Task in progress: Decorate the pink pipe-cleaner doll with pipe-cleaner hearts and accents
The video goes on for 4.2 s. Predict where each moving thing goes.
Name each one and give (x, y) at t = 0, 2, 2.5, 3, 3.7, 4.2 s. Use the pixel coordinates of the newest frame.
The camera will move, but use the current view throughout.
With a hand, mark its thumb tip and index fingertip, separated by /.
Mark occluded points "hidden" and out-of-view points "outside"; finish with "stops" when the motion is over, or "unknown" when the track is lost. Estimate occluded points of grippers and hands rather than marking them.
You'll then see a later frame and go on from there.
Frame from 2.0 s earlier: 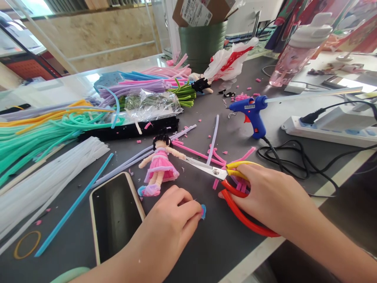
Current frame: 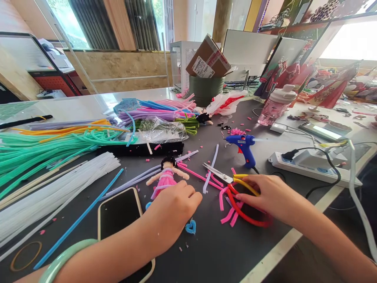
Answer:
blue hot glue gun: (243, 145) (236, 215) (226, 216) stops
right hand: (237, 192)/(241, 187) (229, 228)/(239, 234) (222, 231)/(234, 237) (220, 230)/(227, 230) stops

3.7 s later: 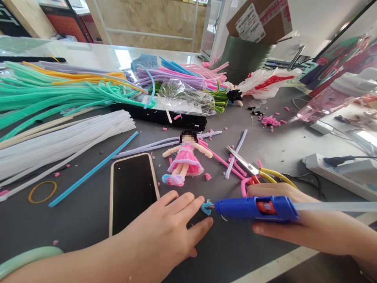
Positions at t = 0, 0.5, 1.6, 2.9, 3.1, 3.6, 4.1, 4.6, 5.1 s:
blue hot glue gun: (259, 208) (263, 207) (267, 206) (270, 211) (270, 211) (266, 209) (267, 207) (273, 202) (271, 197)
blue pipe-cleaner heart: (207, 208) (207, 208) (212, 205) (213, 208) (213, 208) (212, 208) (212, 205) (209, 192) (204, 179)
left hand: (200, 248)/(211, 220) (198, 244)/(207, 217) (201, 246)/(208, 217) (198, 250)/(215, 220) (198, 250)/(214, 221) (199, 250)/(217, 224) (199, 227)/(199, 221) (213, 206)/(201, 211) (207, 190)/(203, 203)
right hand: (248, 223)/(257, 224) (251, 224)/(257, 222) (254, 224)/(260, 221) (263, 231)/(259, 229) (264, 231)/(258, 227) (252, 227)/(255, 225) (253, 223)/(263, 223) (253, 216)/(251, 217) (248, 212)/(249, 212)

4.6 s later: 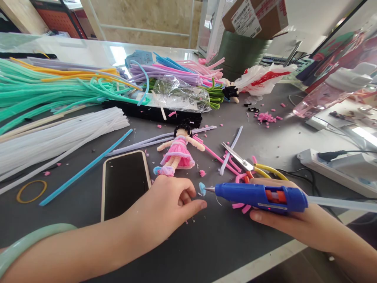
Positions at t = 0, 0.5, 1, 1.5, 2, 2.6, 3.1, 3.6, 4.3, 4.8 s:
blue hot glue gun: (265, 197) (263, 192) (261, 191) (259, 189) (262, 190) (261, 187) (264, 187) (266, 192) (264, 188) (266, 192)
blue pipe-cleaner heart: (202, 189) (197, 176) (194, 176) (195, 169) stops
left hand: (206, 202)/(194, 208) (200, 187)/(196, 200) (203, 186)/(197, 194) (199, 177)/(198, 188) (196, 180)/(194, 194) (195, 183)/(194, 196) (196, 182)/(193, 195) stops

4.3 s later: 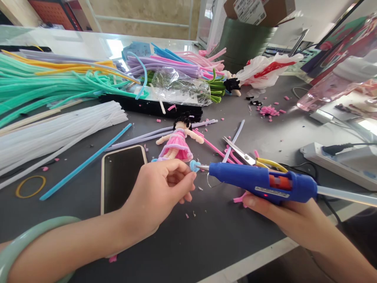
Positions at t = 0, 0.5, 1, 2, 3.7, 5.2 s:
blue hot glue gun: (267, 182) (269, 185) (268, 182) (269, 184) (283, 128) hidden
blue pipe-cleaner heart: (194, 166) (195, 165) (195, 166) (195, 165) (181, 157) (201, 124)
small pink pipe-cleaner heart: (203, 166) (203, 166) (203, 166) (203, 166) (203, 166) (218, 148)
left hand: (195, 177)/(194, 187) (196, 176)/(194, 186) (196, 177)/(195, 187) (195, 175)/(194, 186) (186, 173)/(182, 180) (187, 133)/(189, 151)
right hand: (236, 195)/(240, 198) (237, 196)/(247, 209) (234, 198)/(238, 197) (239, 196)/(239, 194) (274, 130)/(277, 131) (229, 143)/(224, 159)

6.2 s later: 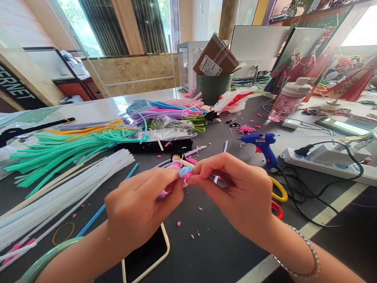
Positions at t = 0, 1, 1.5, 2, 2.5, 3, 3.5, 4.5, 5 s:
scissors with red and yellow handles: (277, 195) (277, 195) (277, 195) (277, 195) (277, 195) (277, 195) (277, 195) (238, 177) (242, 172)
blue pipe-cleaner heart: (186, 171) (186, 175) (183, 166) (184, 168) (185, 166) (186, 166) (188, 170) (185, 168) (189, 186)
small pink pipe-cleaner heart: (187, 176) (189, 178) (185, 168) (187, 170) (189, 169) (190, 169) (191, 169) (187, 171) (190, 188)
left hand: (176, 172)/(180, 187) (181, 178)/(182, 185) (178, 175)/(182, 180) (183, 179)/(187, 186) (186, 176)/(192, 181) (187, 178)/(191, 184) (188, 178)/(192, 188) (178, 174)/(180, 187) unknown
right hand: (190, 175)/(200, 183) (188, 178)/(186, 175) (188, 175)/(189, 165) (187, 173)/(190, 171) (189, 171)/(195, 171) (193, 170)/(196, 172) (188, 178)/(195, 174) (229, 175)/(227, 181) (234, 176)/(235, 177)

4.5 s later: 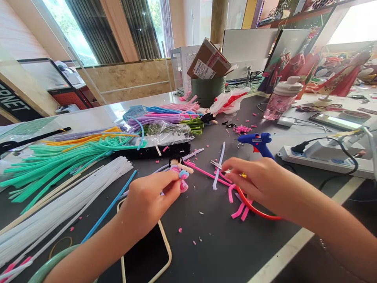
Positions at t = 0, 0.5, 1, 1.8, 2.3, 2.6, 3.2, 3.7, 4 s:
blue pipe-cleaner heart: (183, 174) (189, 192) (193, 207) (196, 208) stops
small pink pipe-cleaner heart: (184, 177) (189, 193) (194, 206) (197, 208) stops
right hand: (227, 178)/(225, 184) (231, 180)/(233, 180) (225, 187)/(226, 191) (239, 179)/(237, 180) (239, 178)/(237, 181) (245, 174)/(242, 178) (236, 180)/(240, 181) (238, 175)/(239, 178) (239, 176)/(239, 176)

